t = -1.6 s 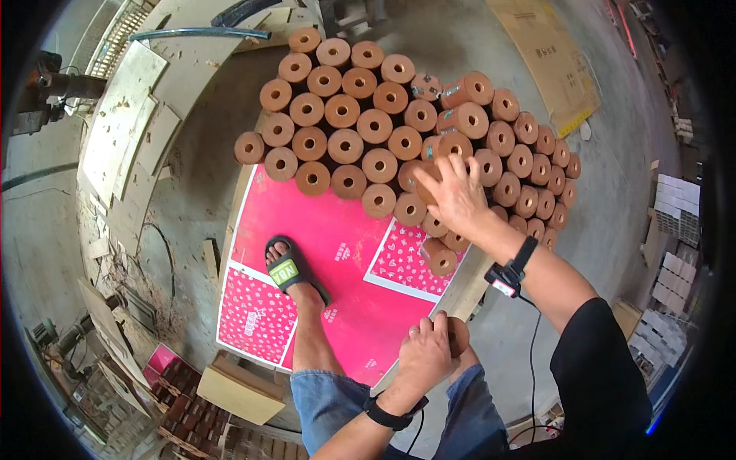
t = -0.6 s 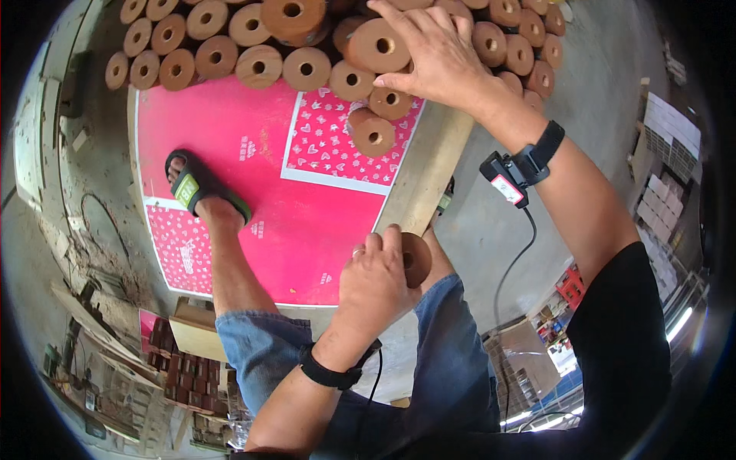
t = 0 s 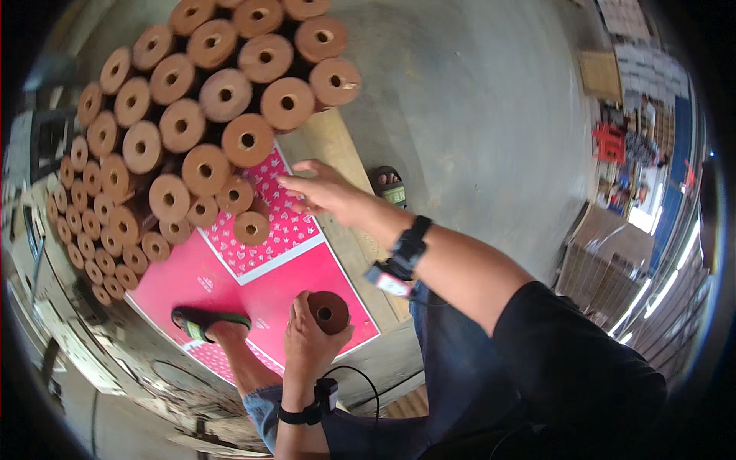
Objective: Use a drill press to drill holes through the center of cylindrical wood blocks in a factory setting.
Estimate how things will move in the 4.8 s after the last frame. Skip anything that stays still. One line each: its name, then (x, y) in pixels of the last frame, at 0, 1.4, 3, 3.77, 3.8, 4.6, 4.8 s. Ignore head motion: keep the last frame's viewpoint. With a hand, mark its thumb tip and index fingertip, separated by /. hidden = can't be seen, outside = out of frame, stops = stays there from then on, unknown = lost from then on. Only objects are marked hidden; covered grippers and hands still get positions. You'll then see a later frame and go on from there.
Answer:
brown cylindrical wood block: (325, 313) (326, 326) (314, 320) (248, 351) (235, 353) (108, 340) (65, 268)
brown cylindrical wood block: (252, 227) (252, 227) (252, 227) (271, 238) (279, 244) (103, 162) (111, 161)
brown cylindrical wood block: (235, 194) (235, 194) hidden (255, 205) (264, 212) (83, 126) (91, 123)
left hand: (350, 325)/(310, 294) (343, 345)/(297, 307) (325, 347)/(277, 309) (271, 367)/(224, 330) (259, 372)/(214, 335) (142, 341)/(110, 320) (103, 262)/(72, 243)
right hand: (278, 179)/(293, 171) (232, 182)/(206, 136) (191, 244)/(160, 237) (283, 234)/(256, 206) (288, 245)/(263, 215) (98, 135)/(94, 130) (107, 138)/(104, 133)

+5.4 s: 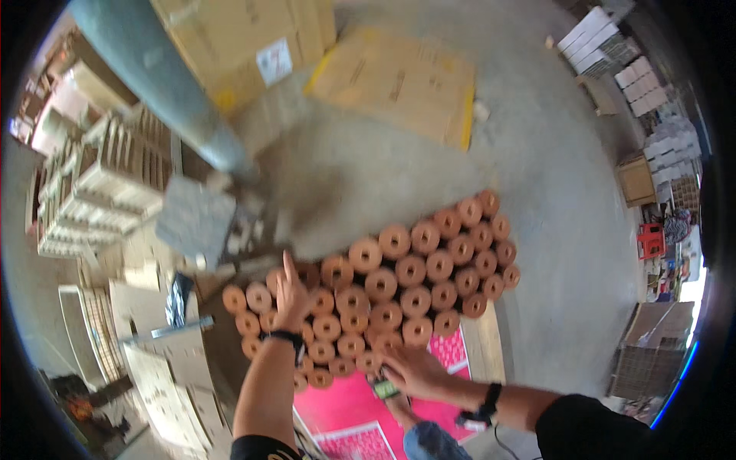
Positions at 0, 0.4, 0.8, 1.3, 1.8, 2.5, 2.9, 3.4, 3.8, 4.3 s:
brown cylindrical wood block: (304, 276) (326, 284) (302, 276) stops
brown cylindrical wood block: (267, 385) (267, 385) (267, 385) (267, 385) (270, 383) (248, 388) (250, 300) (273, 283) stops
brown cylindrical wood block: (339, 371) (339, 371) (339, 371) (339, 371) (346, 363) (311, 374) (293, 316) stops
brown cylindrical wood block: (366, 365) (366, 365) (366, 365) (366, 365) (374, 358) (343, 357) (325, 302) stops
left hand: (314, 288)/(280, 252) (337, 297)/(307, 257) (274, 378)/(263, 367) (317, 397)/(305, 380) (290, 385)/(268, 377) (245, 389)/(240, 378) (255, 295)/(252, 286) (269, 279)/(265, 275) (288, 375)/(286, 366) (300, 393)/(281, 378)
right hand: (386, 372)/(380, 357) (436, 399)/(437, 389) (405, 383)/(408, 377) (350, 369)/(359, 355) (353, 364)/(365, 353) (332, 377)/(335, 358) (307, 316)/(316, 297) (317, 345)/(323, 325) (408, 352)/(435, 337) (408, 370)/(428, 351)

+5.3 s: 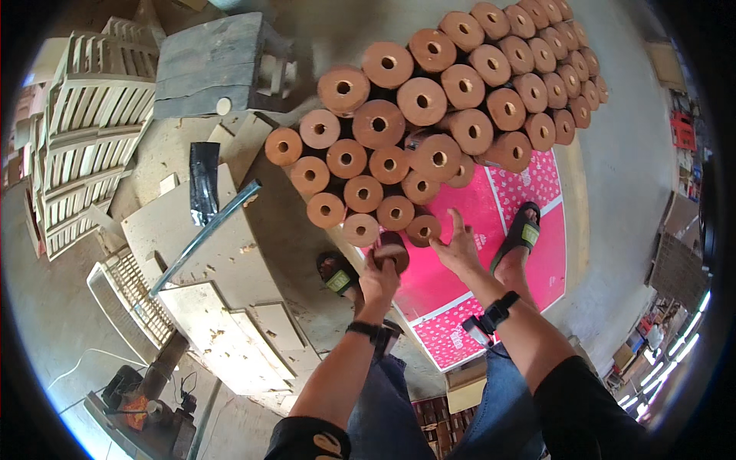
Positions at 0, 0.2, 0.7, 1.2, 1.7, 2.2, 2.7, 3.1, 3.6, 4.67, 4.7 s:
brown cylindrical wood block: (391, 253) (356, 266) (272, 146) (272, 144) (266, 150) stops
brown cylindrical wood block: (423, 230) (426, 230) (344, 184) (319, 129) stops
brown cylindrical wood block: (360, 230) (360, 230) (360, 230) (360, 230) (360, 230) (367, 229) (297, 200) (304, 179) (299, 184) stops
brown cylindrical wood block: (396, 213) (396, 213) (396, 213) (396, 213) (396, 213) (406, 216) (363, 184) (351, 166) stops
brown cylindrical wood block: (421, 186) (421, 186) (421, 186) (421, 186) (421, 186) (421, 186) (421, 186) (421, 186) (412, 189) (361, 210) (360, 211)
brown cylindrical wood block: (459, 171) (459, 171) (459, 171) (459, 171) (459, 171) (459, 171) (459, 171) (459, 171) (456, 174) (395, 176) (395, 177)
left hand: (387, 260)/(375, 251) (344, 276)/(339, 263) (271, 149)/(268, 146) (284, 145)/(272, 140) (347, 248)/(333, 240) (366, 229)/(368, 219) (294, 210)/(295, 216) (297, 182)/(297, 185) (393, 227)/(368, 208) (353, 225)/(346, 207) (353, 226)/(345, 208)
right hand: (435, 234)/(451, 212) (425, 230)/(436, 214) (371, 194)/(385, 173) (346, 143)/(363, 146) (395, 222)/(413, 207) (407, 220)/(418, 209) (373, 194)/(384, 184) (389, 196)/(407, 175) (420, 192)/(450, 173) (375, 216)/(403, 180) (375, 216)/(403, 181)

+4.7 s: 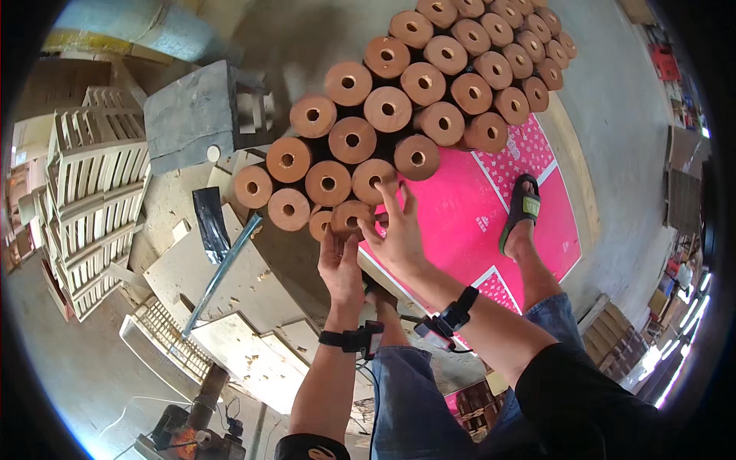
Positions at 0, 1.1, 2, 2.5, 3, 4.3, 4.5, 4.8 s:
left hand: (348, 235)/(339, 219) (350, 250)/(352, 247) (521, 448)/(523, 439) (469, 428)/(462, 424) (420, 459)/(416, 459) outside outside (451, 442)/(447, 442)
right hand: (366, 221)/(385, 183) outside/(514, 458) (448, 444)/(442, 438) (433, 425)/(428, 420) (437, 435)/(431, 431) (458, 420)/(454, 421) (459, 419)/(454, 421) (471, 440)/(466, 441)

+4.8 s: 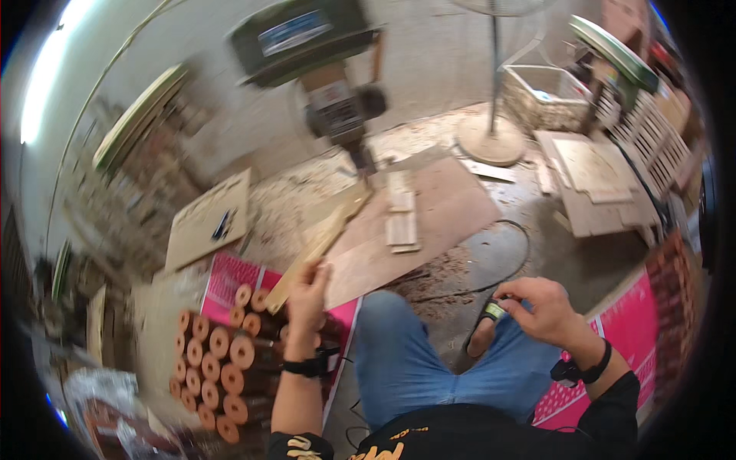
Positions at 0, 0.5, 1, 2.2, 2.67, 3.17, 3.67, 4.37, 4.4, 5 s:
brown cylindrical wood block: (253, 352) (253, 352) (253, 352) (221, 355) (299, 303) (355, 215) (364, 208) stops
long wooden clamping stick: (320, 246) (316, 246) (305, 255) (305, 255) (305, 255) (305, 255) (305, 255) (343, 278) (340, 280) (368, 268)
left hand: (325, 266)/(325, 258) (304, 274)/(286, 263) (310, 324)/(302, 321) (259, 377)/(230, 340) (310, 320)/(280, 285) (372, 231)/(341, 212) (373, 232)/(359, 216) (332, 318)/(322, 329) (337, 321)/(328, 333) (379, 297)/(376, 306)
right hand: (504, 305)/(499, 294) (423, 296)/(419, 283) (462, 302)/(457, 291) (465, 343)/(461, 333) (430, 319)/(426, 307) (424, 352)/(419, 348) (426, 306)/(421, 300) (406, 59)/(406, 54) (414, 58)/(412, 52) (503, 39)/(497, 37)

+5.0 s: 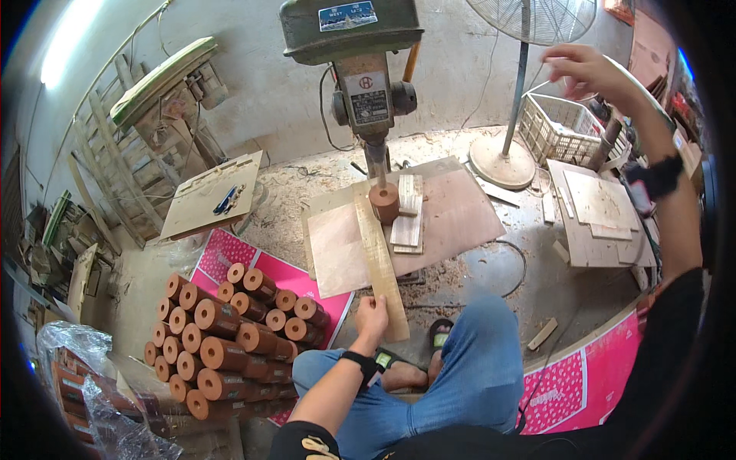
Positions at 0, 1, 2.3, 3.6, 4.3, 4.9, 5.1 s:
orange drill press feed handle: (412, 61) (449, 86) hidden hidden (436, 135) (443, 141) (445, 137)
left hand: (382, 294)/(377, 303) (386, 302)/(393, 306) (390, 305)/(393, 310) (392, 306)/(392, 311) (392, 302)/(392, 307) stops
right hand: (552, 63)/(545, 61) (475, 65)/(455, 65) (433, 79)/(425, 69) (420, 38)/(416, 38) (443, 132)/(432, 147) (454, 155)/(450, 168) (458, 150)/(467, 174)

